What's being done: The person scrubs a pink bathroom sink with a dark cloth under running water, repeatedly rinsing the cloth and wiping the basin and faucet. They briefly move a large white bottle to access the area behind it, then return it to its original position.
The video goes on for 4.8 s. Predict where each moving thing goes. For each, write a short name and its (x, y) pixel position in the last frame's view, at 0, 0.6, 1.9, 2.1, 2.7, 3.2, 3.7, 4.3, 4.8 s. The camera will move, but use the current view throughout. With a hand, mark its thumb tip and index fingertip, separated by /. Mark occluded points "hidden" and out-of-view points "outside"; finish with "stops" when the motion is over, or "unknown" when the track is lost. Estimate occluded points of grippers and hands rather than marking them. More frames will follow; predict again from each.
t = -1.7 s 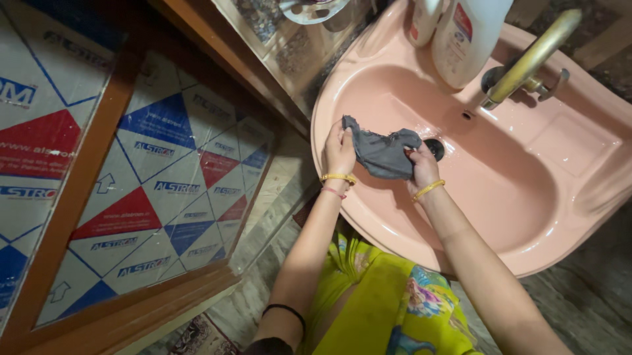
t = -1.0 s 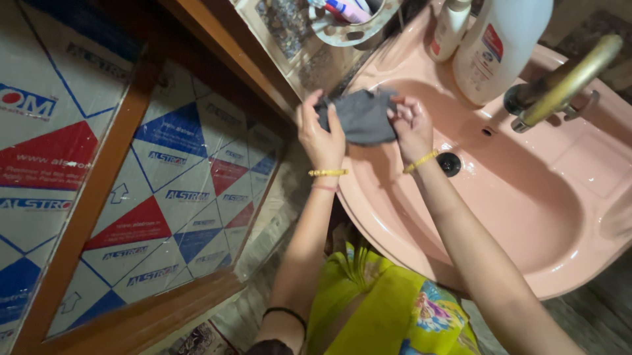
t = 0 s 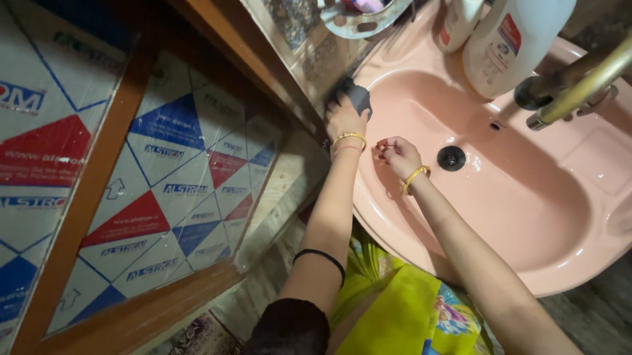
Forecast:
dark grey cloth: (354, 99) (342, 129) (348, 201) (357, 216) (400, 262) (411, 245) (442, 225) (486, 170) (481, 159)
metal tap handle: (599, 101) (599, 101) hidden hidden hidden hidden (560, 107) (585, 118) (570, 128)
left hand: (369, 112)/(338, 91) (355, 142)/(320, 126) (371, 205)/(330, 201) (383, 219)/(339, 218) (422, 267)/(390, 261) (389, 230)/(409, 226) (413, 204)/(441, 198) (467, 143)/(496, 146) (482, 127)/(491, 128)
right hand: (385, 149)/(380, 144) (374, 198)/(368, 191) (402, 214)/(378, 214) (407, 215)/(381, 215) (420, 199)/(393, 201) (460, 203)/(432, 211) (513, 129)/(561, 100) (564, 130)/(617, 115) (506, 160)/(502, 150)

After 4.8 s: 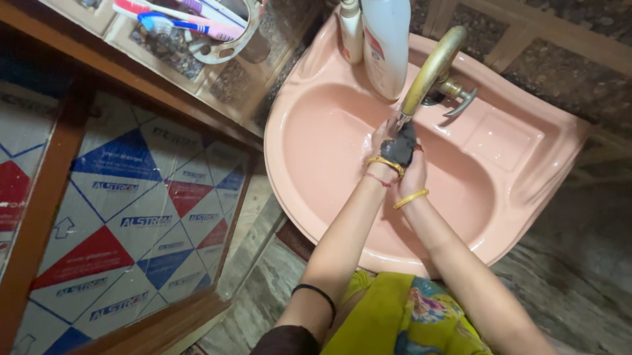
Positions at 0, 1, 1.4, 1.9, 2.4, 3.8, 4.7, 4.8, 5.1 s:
dark grey cloth: (399, 147) (393, 143) (396, 149) (375, 158) (369, 179) (302, 191) (257, 137) (264, 167) (326, 225)
metal tap handle: (460, 103) (468, 90) stops
left hand: (395, 117)/(404, 116) (391, 113)/(394, 130) (386, 120)/(392, 137) (385, 186)/(377, 155) (368, 193)/(365, 170) (279, 176)/(274, 167) (271, 146)/(239, 133) (278, 178)/(251, 154) (346, 222)/(339, 235)
right hand: (415, 144)/(412, 135) (468, 94)/(473, 85) (427, 138)/(428, 138) (382, 148)/(375, 149) (375, 155)/(369, 163) (307, 173)/(308, 174) (328, 188)/(325, 188) (340, 195)/(335, 194) (393, 202)/(389, 195)

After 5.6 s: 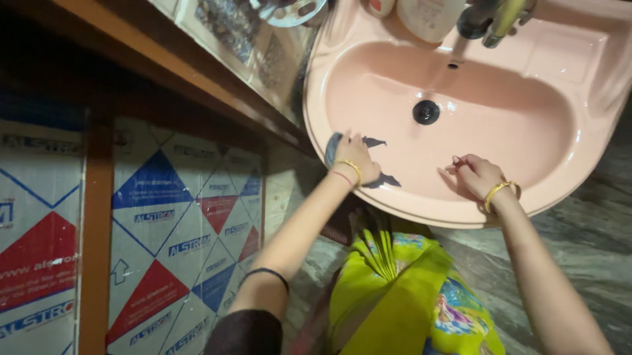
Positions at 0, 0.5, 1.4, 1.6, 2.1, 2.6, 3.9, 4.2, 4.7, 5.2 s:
dark grey cloth: (355, 160) (401, 185) (488, 222) (399, 209) (502, 228) (378, 194) (318, 94) (326, 60) (345, 71) (385, 95)
left hand: (375, 165)/(361, 144) (404, 180)/(386, 183) (491, 245)/(515, 231) (406, 240)/(420, 207) (540, 246)/(527, 218) (398, 198)/(392, 188) (332, 101)/(319, 74) (335, 75)/(332, 42) (359, 95)/(363, 72) (370, 75)/(389, 69)
right hand: (461, 166)/(458, 164) (492, 145)/(478, 152) (554, 184)/(557, 178) (551, 189)/(550, 186) (571, 165)/(536, 165) (517, 170)/(511, 171) (490, 173)/(495, 174) (492, 162)/(500, 161) (506, 162)/(509, 161) (455, 105)/(462, 93)

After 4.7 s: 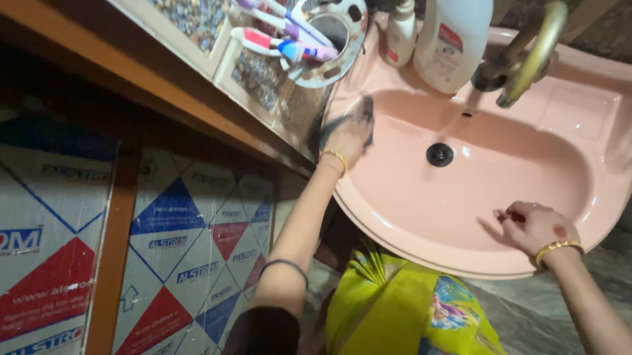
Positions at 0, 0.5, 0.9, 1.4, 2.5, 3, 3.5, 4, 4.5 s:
dark grey cloth: (353, 123) (390, 154) (385, 157) (384, 152) (461, 124) (461, 126) (452, 132) (416, 119) (456, 147)
large white bottle with blue cap: (452, 41) (452, 41) (451, 41) (443, 87) (461, 149) (462, 152) (457, 158) (461, 161) (471, 162)
metal tap handle: (546, 67) (546, 67) (546, 67) (546, 67) (549, 71) (546, 79) (546, 79) (533, 85) (540, 79)
left hand: (365, 147)/(370, 125) (376, 135)/(394, 129) (372, 132)/(392, 132) (387, 129)/(389, 138) (481, 131)/(468, 117) (472, 139)/(481, 110) (465, 150)/(465, 122) (451, 179)/(449, 140) (459, 178)/(463, 148)
right hand: (508, 223)/(510, 220) (458, 163)/(464, 151) (422, 87)/(486, 50) (439, 123)/(472, 106) (519, 96)/(562, 58) (484, 121)/(485, 114) (481, 119)/(479, 118) (535, 94)/(541, 79) (503, 150)/(515, 127)

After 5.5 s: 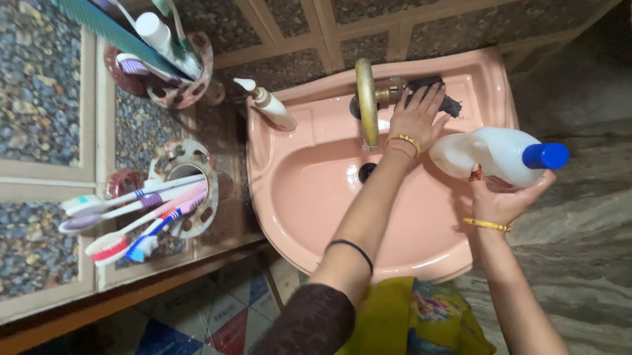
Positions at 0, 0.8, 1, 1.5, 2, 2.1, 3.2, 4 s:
dark grey cloth: (433, 96) (356, 169) (350, 175) (386, 131) (357, 191) (367, 193) (321, 201) (281, 199)
large white bottle with blue cap: (491, 157) (461, 76) (459, 75) (463, 68) (466, 72) stops
left hand: (447, 118)/(440, 88) (351, 165)/(353, 161) (340, 170)/(344, 157) (389, 145)/(397, 131) (352, 193)/(354, 181) (363, 197)/(363, 187) (304, 200)/(303, 199) (272, 184)/(275, 183)
right hand: (473, 170)/(541, 164) (437, 99)/(496, 78) (437, 99)/(491, 75) (435, 116)/(492, 87) (406, 154)/(435, 148) (379, 170)/(375, 164) (332, 181)/(327, 185) (319, 155)/(334, 136)

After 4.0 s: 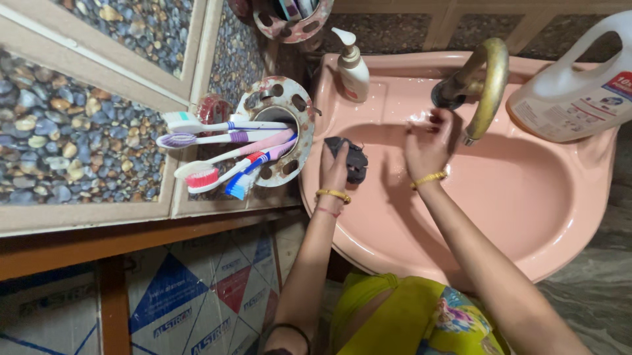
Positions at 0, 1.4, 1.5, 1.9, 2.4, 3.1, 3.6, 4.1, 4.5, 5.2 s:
large white bottle with blue cap: (578, 89) (578, 89) (578, 89) (578, 89) (578, 89) (578, 89) (578, 89) (578, 89) (608, 70) (623, 85)
small white pump bottle: (353, 73) (439, 161) (440, 160) (439, 163) (441, 165) (433, 160) (495, 141) (489, 123) (511, 109) (562, 79)
left hand: (345, 141)/(346, 142) (462, 171)/(441, 146) (461, 170)/(439, 148) (453, 173)/(438, 148) (463, 176)/(441, 149) (454, 168)/(443, 152) (498, 163)/(461, 119) (526, 140)/(498, 128) (551, 124)/(527, 99) (579, 100)/(551, 91)
right hand: (408, 125)/(435, 109) (489, 86)/(503, 69) (492, 111)/(495, 102) (456, 149)/(457, 141) (505, 113)/(501, 93) (482, 152)/(486, 128) (488, 159)/(514, 144) (529, 154)/(567, 131) (572, 106)/outside (570, 114)/outside

